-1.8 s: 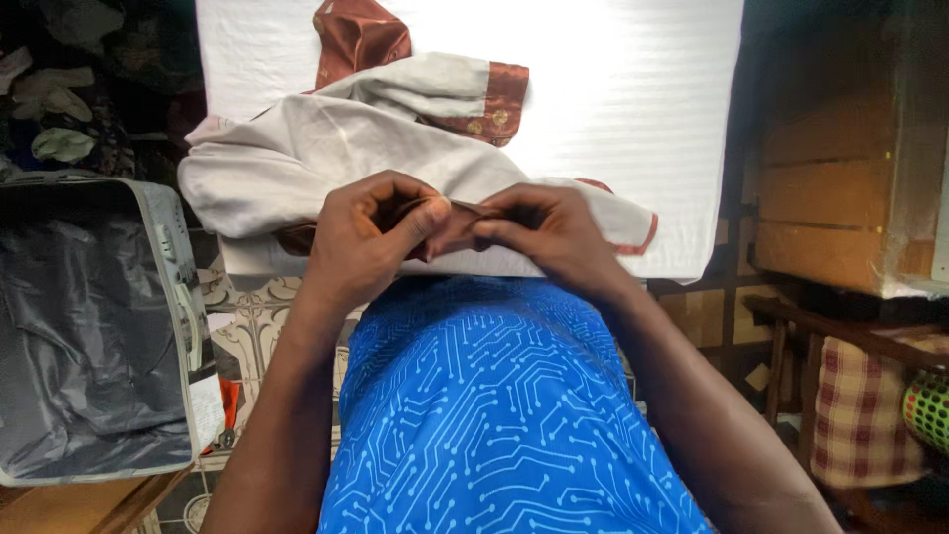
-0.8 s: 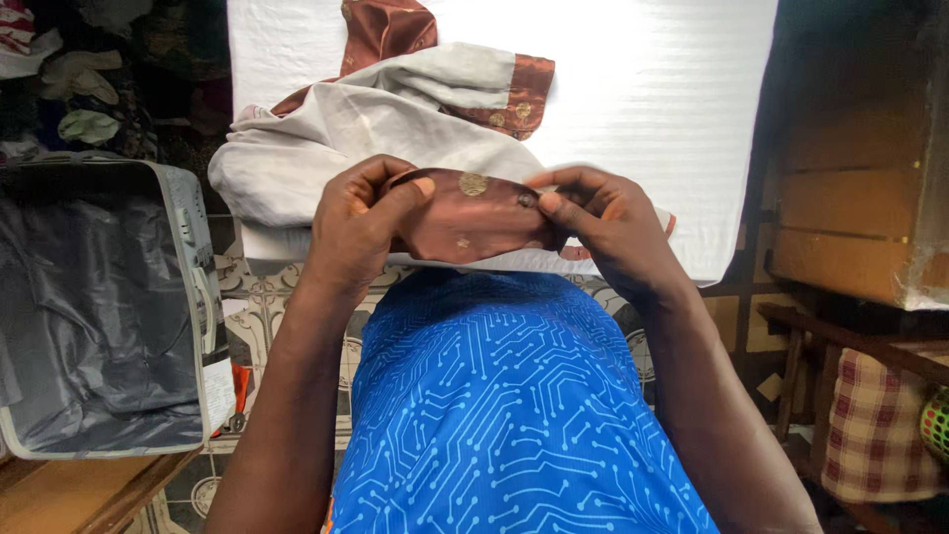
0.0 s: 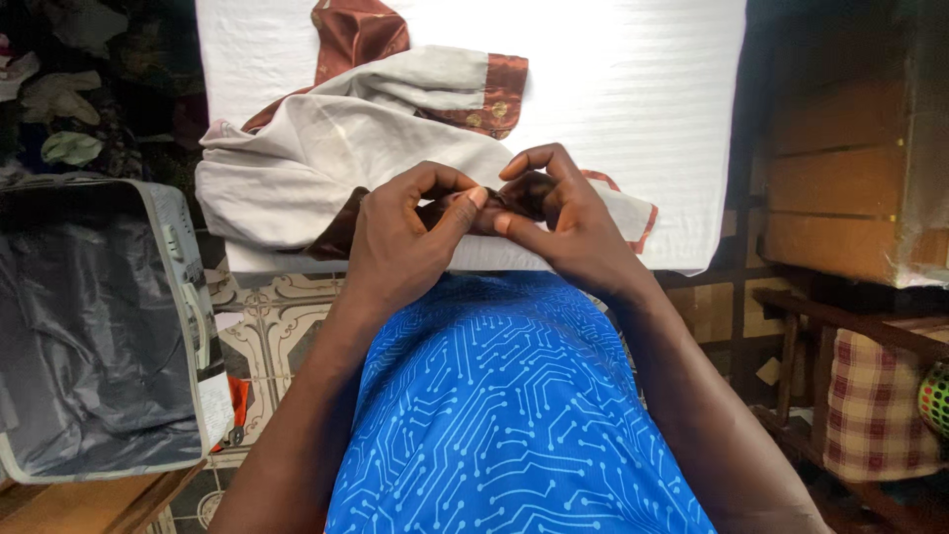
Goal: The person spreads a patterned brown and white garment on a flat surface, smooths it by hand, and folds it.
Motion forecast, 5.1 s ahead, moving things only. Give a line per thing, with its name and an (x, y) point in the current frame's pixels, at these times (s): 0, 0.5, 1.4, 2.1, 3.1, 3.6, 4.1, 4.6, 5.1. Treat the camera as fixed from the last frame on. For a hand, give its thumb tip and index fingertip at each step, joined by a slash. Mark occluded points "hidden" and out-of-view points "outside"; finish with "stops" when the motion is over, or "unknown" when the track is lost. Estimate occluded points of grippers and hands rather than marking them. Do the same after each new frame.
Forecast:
light grey shirt with patterned brown trim: (385, 145) (414, 126) (428, 123) (417, 113) (392, 139) (360, 120) (372, 130) (381, 151) (375, 159)
left hand: (480, 195)/(474, 192) (480, 164)/(478, 170) (476, 164)/(478, 172) (323, 98)/(335, 101) (369, 180)/(373, 143) (419, 172)/(410, 179) (383, 157)/(387, 168) (350, 147)/(360, 162) (280, 125)/(297, 127)
right hand: (504, 219)/(506, 179) (569, 177)/(557, 166) (579, 173)/(569, 143) (552, 172)/(545, 163) (499, 195)/(491, 199) (492, 201)/(485, 187) (496, 199)/(488, 205) (508, 201)/(495, 190) (562, 183)/(553, 172)

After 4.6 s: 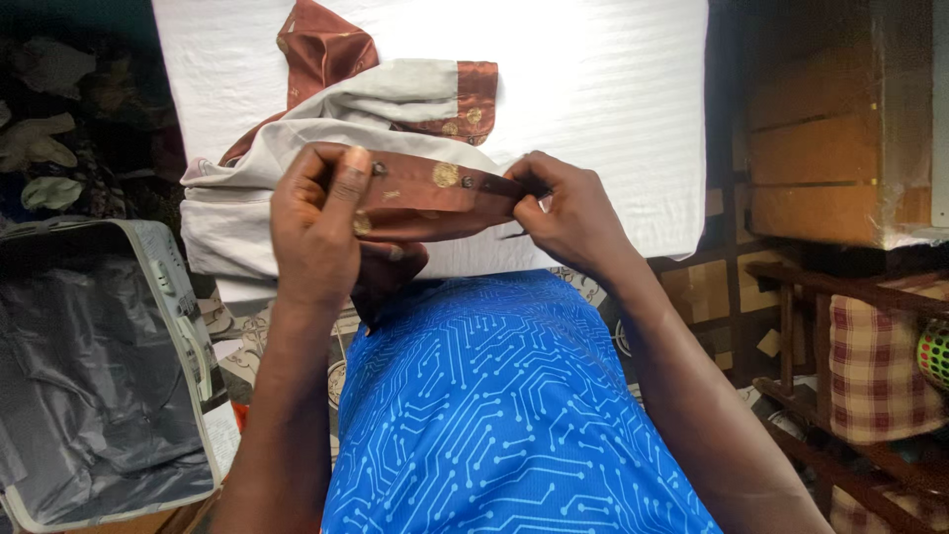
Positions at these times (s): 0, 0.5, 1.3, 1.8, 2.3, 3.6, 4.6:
light grey shirt with patterned brown trim: (389, 160) (383, 169) (370, 152) (378, 155) (364, 150) (361, 162) (374, 166)
left hand: (359, 160)/(369, 173) (287, 143)/(303, 143) (388, 185)/(406, 195) (397, 184)/(410, 195) (433, 211)/(422, 202) (478, 207)/(472, 193) (414, 233)/(420, 231)
right hand: (518, 200)/(504, 189) (572, 176)/(562, 166) (457, 212)/(443, 172) (482, 210)/(472, 200) (467, 214)/(466, 208) (556, 192)/(560, 189) (622, 170)/(626, 171)

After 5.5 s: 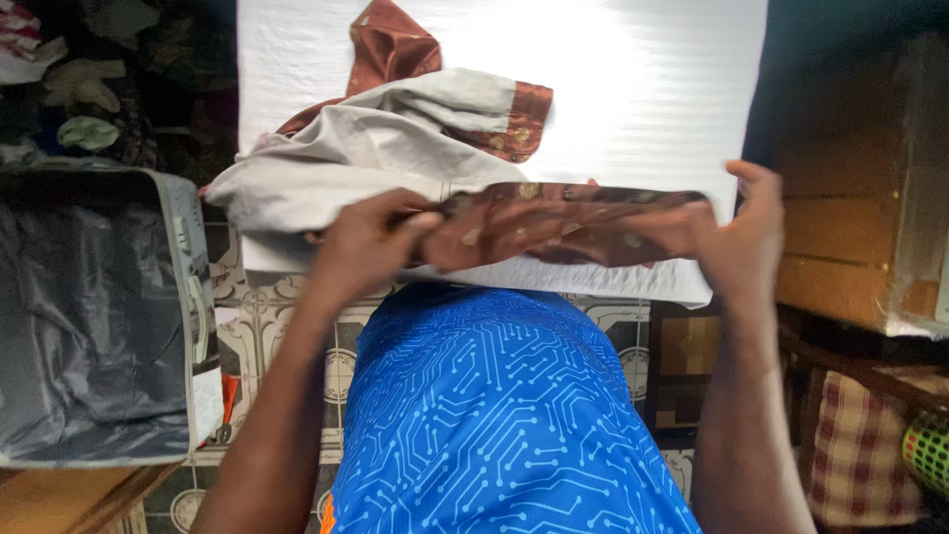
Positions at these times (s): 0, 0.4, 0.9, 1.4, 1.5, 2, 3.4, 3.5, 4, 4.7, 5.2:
light grey shirt with patterned brown trim: (430, 166) (411, 177) (452, 199) (477, 200) (477, 187) (527, 180) (523, 189) (526, 194) (524, 135) (537, 187) (508, 169)
left hand: (436, 224)/(439, 214) (504, 265)/(487, 231) (430, 268)/(411, 244) (353, 184)/(347, 163) (360, 126)/(358, 103) (563, 273)/(561, 216) (458, 268)/(464, 221) (423, 247)/(442, 221) (249, 64)/(210, 38) (528, 156)/(488, 134) (464, 116)/(451, 104)
right hand: (683, 210)/(715, 178) (559, 238)/(557, 220) (788, 212)/(791, 210) (723, 250)/(730, 240) (706, 254)/(711, 244) (707, 245)/(716, 246) (639, 260)/(633, 237) (665, 268)/(654, 239) (729, 196)/(741, 198) (576, 301)/(568, 290) (570, 314)/(562, 292)

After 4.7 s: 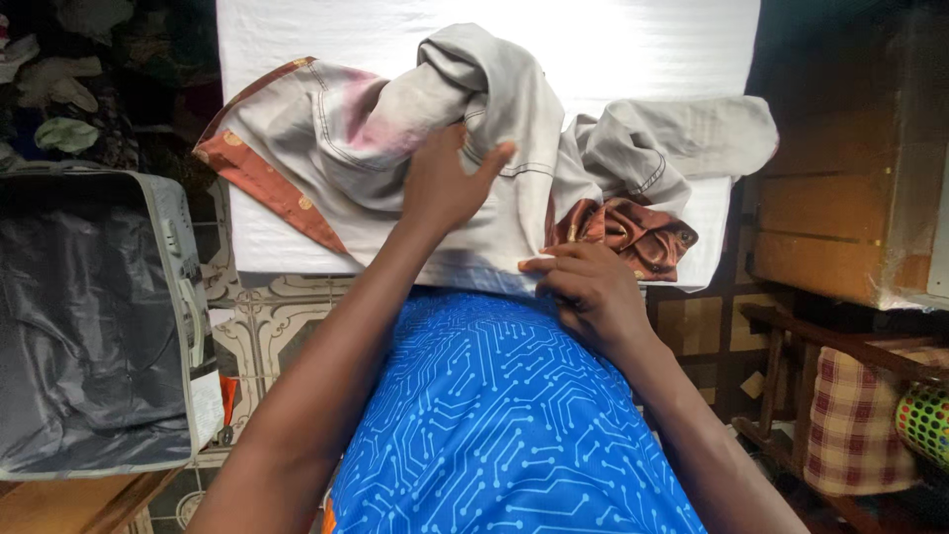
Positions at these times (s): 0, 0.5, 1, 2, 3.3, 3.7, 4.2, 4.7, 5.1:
light grey shirt with patterned brown trim: (512, 185) (481, 169) (429, 175) (466, 173) (470, 176) (477, 182) (501, 178) (530, 198) (528, 177)
left hand: (502, 153)/(460, 132) (433, 115)/(420, 104) (336, 145)/(365, 114) (334, 137)/(354, 136) (362, 170)/(356, 126) (359, 173)/(364, 137) (367, 176)/(365, 133) (487, 202)/(438, 169) (417, 47)/(450, 65)
right hand: (557, 300)/(548, 289) (551, 313)/(543, 291) (455, 181)/(497, 118) (584, 170)/(580, 155) (599, 170)/(594, 157) (596, 182)/(597, 153) (595, 180)/(597, 143) (469, 298)/(451, 267) (557, 253)/(561, 217)

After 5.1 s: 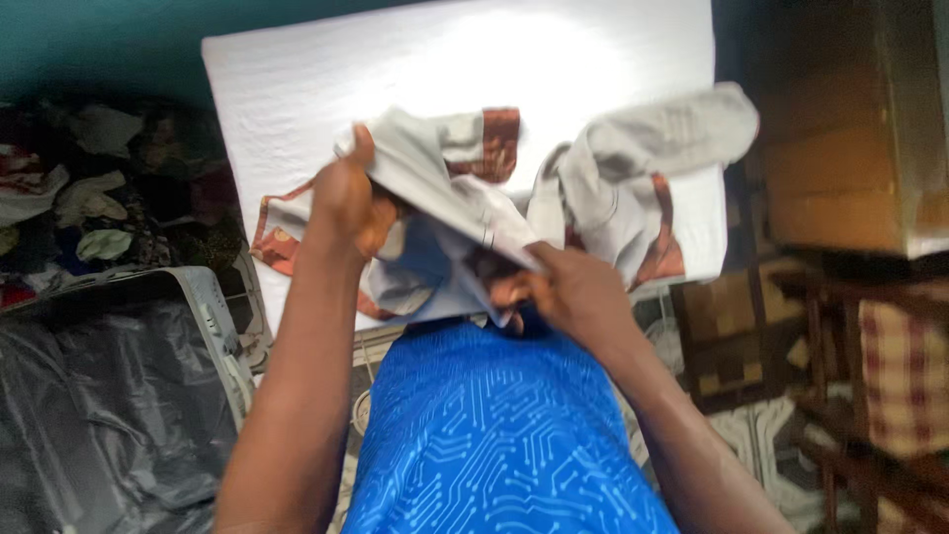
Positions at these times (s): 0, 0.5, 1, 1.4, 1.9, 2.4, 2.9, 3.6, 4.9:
light grey shirt with patterned brown trim: (489, 215) (518, 144) (488, 189) (488, 187) (488, 189) (478, 190) (548, 146) (591, 205) (506, 181)
left hand: (362, 122)/(401, 126) (263, 143)/(294, 102) (329, 278)/(338, 273) (334, 285)/(339, 279) (321, 287)/(336, 278) (316, 274)/(322, 269) (522, 285)/(515, 257) (549, 164)/(535, 190) (330, 205)/(348, 213)
right hand: (529, 282)/(529, 247) (601, 241)/(587, 170) (546, 265)/(536, 238) (549, 267)/(540, 240) (548, 273)/(542, 244) (540, 286)/(532, 251) (501, 197)/(500, 166) (842, 307)/(793, 317) (473, 263)/(471, 249)

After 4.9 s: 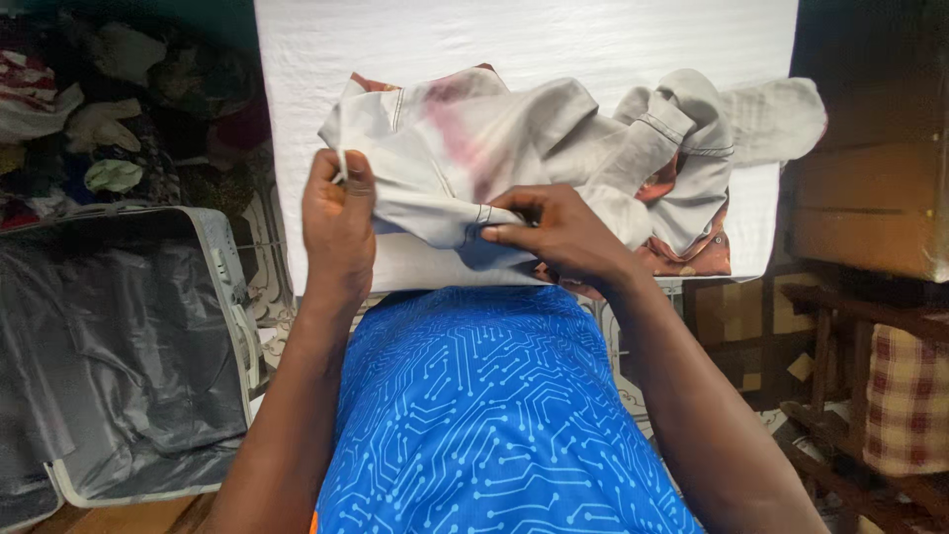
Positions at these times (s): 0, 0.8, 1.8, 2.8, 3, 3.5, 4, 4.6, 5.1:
light grey shirt with patterned brown trim: (534, 156) (549, 193) (531, 183) (518, 177) (509, 172) (518, 177) (508, 192) (525, 209) (518, 217)
left hand: (353, 155)/(369, 167) (372, 148)/(376, 165) (354, 181)/(404, 158) (454, 245)/(414, 186) (453, 244)/(416, 181) (451, 239)/(421, 185) (456, 274)/(372, 159) (321, 139)/(322, 110) (318, 155)/(344, 143)
right hand: (488, 236)/(486, 222) (593, 188)/(544, 211) (508, 260)/(504, 254) (517, 211)/(517, 199) (482, 257)/(519, 198) (517, 229)/(512, 204) (492, 246)/(509, 202) (551, 291)/(564, 244) (555, 311)/(561, 275)

